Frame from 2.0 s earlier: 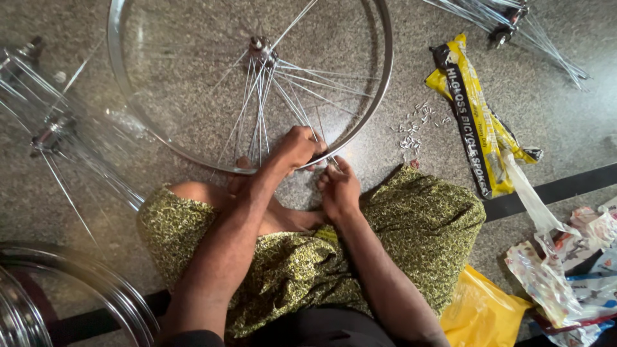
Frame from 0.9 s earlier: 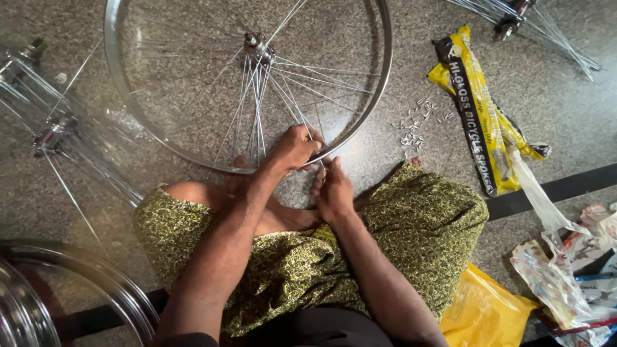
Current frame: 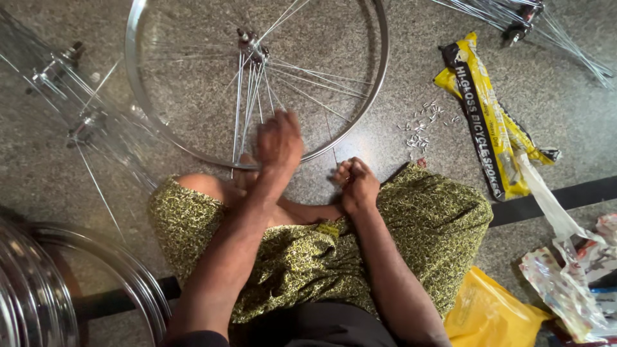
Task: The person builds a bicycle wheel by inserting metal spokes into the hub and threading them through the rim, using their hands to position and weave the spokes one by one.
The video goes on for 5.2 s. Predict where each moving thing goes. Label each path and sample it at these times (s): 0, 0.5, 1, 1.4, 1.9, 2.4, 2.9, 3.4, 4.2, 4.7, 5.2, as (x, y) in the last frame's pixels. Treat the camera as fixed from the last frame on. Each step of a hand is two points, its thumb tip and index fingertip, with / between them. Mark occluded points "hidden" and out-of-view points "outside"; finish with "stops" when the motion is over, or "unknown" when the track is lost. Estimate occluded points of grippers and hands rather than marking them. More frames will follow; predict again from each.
partly laced bicycle wheel: (254, 49) (248, 53) (270, 39) (268, 38) (267, 39) (269, 47) (270, 47) (271, 46) (269, 50) (271, 51) (259, 50)
left hand: (290, 129)/(282, 113) (326, 146)/(324, 144) (323, 143)/(318, 142) (323, 146)/(315, 146) (320, 142)/(315, 144) (323, 154)/(317, 159) (326, 143)/(324, 147) (327, 144)/(325, 148) (329, 148)/(321, 150) (329, 149)/(318, 151) (289, 147)/(286, 145)
right hand: (357, 166)/(352, 155) (358, 155)/(355, 154) (354, 153)/(354, 151) (353, 151)/(351, 150) (353, 149)/(351, 149) (350, 151)/(348, 151) (332, 171)/(331, 169) (334, 168)/(338, 158) (350, 169)/(337, 162) (352, 163)/(334, 154) (361, 151)/(353, 147)

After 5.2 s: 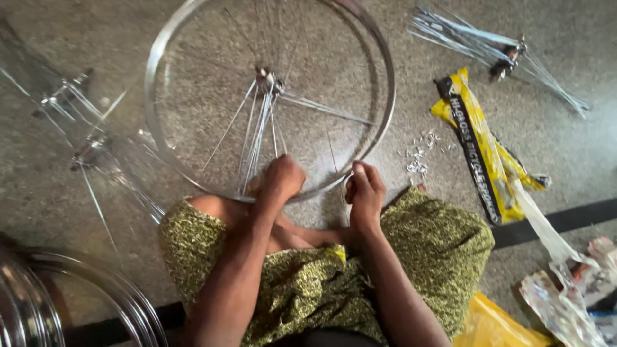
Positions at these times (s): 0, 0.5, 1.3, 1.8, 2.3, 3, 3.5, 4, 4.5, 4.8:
left hand: (295, 168)/(292, 166) (299, 130)/(288, 123) (309, 122)/(309, 119) (328, 162)/(325, 169) (330, 157)/(327, 163) (336, 169)/(330, 167) (334, 172)/(326, 170) (337, 170)/(330, 171) (329, 163)/(323, 169) (329, 160)/(324, 163)
right hand: (359, 168)/(352, 165) (304, 99)/(294, 94) (350, 149)/(346, 158) (361, 191)/(353, 183) (353, 189)/(350, 187) (350, 181)/(348, 177) (350, 180)/(347, 176) (349, 181)/(347, 177) (334, 187)/(333, 183) (338, 184)/(336, 181)

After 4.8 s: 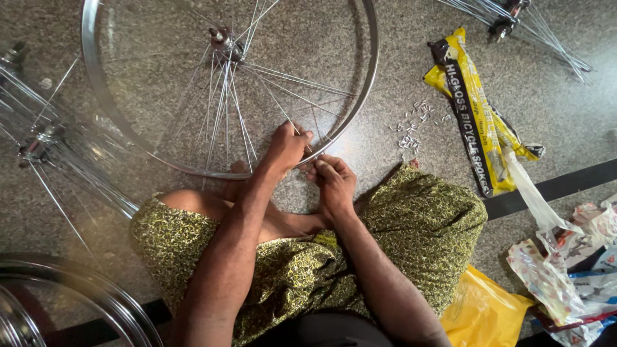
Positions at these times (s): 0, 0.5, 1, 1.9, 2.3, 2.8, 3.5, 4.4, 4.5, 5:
left hand: (312, 134)/(306, 137) (312, 131)/(307, 136) (311, 132)/(307, 136) (313, 137)/(305, 141) (313, 139)/(304, 143) (281, 133)/(277, 129) (323, 132)/(317, 133) (321, 132)/(315, 133) (320, 133)/(314, 134) (320, 143)/(312, 145)
right hand: (322, 161)/(320, 158) (322, 160)/(318, 158) (319, 159)/(319, 152) (329, 153)/(312, 150) (326, 158)/(318, 149) (349, 157)/(347, 157) (336, 152)/(333, 146) (332, 156)/(334, 154) (331, 155)/(335, 153) (330, 158)/(334, 159)

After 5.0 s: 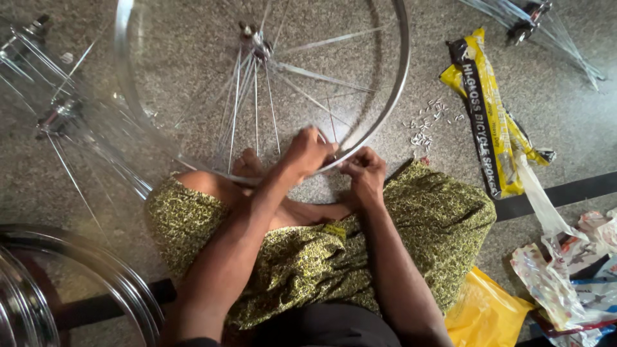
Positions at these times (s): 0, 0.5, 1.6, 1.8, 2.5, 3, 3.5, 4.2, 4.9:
partly laced bicycle wheel: (257, 44) (263, 40) (258, 35) (258, 36) (254, 35) (254, 29) (280, 28) (262, 24) (266, 24)
left hand: (334, 144)/(326, 145) (336, 146)/(329, 148) (342, 148)/(331, 159) (343, 148)/(336, 156) (334, 151)/(328, 158) (325, 157)/(322, 152) (256, 161)/(253, 152) (297, 72)/(281, 72) (301, 65)/(289, 70)
right hand: (342, 160)/(346, 161) (345, 160)/(352, 160) (344, 159)/(350, 157) (345, 158)/(351, 157) (344, 160)/(347, 161) (321, 74)/(321, 70) (337, 119)/(334, 108) (322, 104)/(320, 104) (338, 50)/(338, 53)

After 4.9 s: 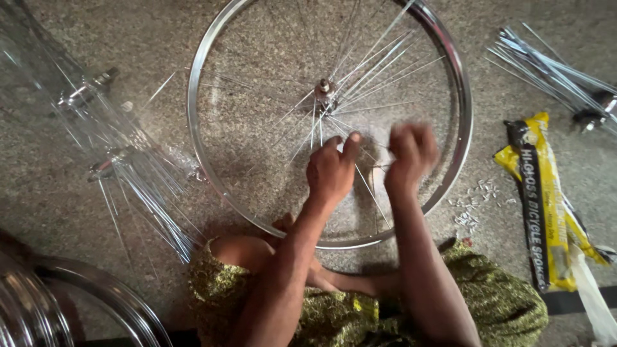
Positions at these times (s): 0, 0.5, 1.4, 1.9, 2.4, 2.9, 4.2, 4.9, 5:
partly laced bicycle wheel: (325, 99) (330, 96) (300, 111) (317, 106) (315, 103) (315, 105) (312, 107) (319, 109) (319, 110)
left hand: (354, 141)/(340, 141) (358, 204)/(356, 207) (382, 211)/(377, 212) (391, 213)/(384, 205) (389, 213)/(385, 209) (389, 214)/(383, 209) (390, 220)/(378, 223) (389, 212)/(376, 218) (389, 213)/(379, 219)
right hand: (393, 132)/(393, 134) (388, 266)/(382, 261) (409, 234)/(406, 231) (420, 238)/(417, 228) (405, 238)/(403, 235) (395, 236)/(399, 240) (388, 230)/(394, 232) (391, 228)/(399, 232) (394, 229)/(400, 232)

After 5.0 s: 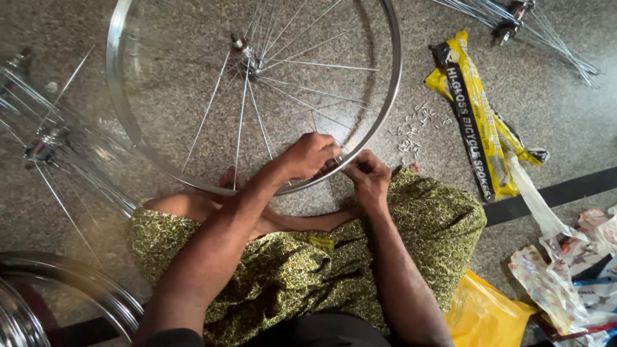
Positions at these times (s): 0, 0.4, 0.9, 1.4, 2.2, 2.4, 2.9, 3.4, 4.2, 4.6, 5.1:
left hand: (338, 150)/(330, 159) (340, 152)/(336, 157) (340, 151)/(336, 158) (343, 155)/(338, 160) (343, 160)/(338, 162) (343, 157)/(339, 160) (343, 155)/(334, 161) (339, 153)/(331, 162) (337, 141)/(322, 158) (326, 144)/(325, 150) (337, 153)/(331, 160)

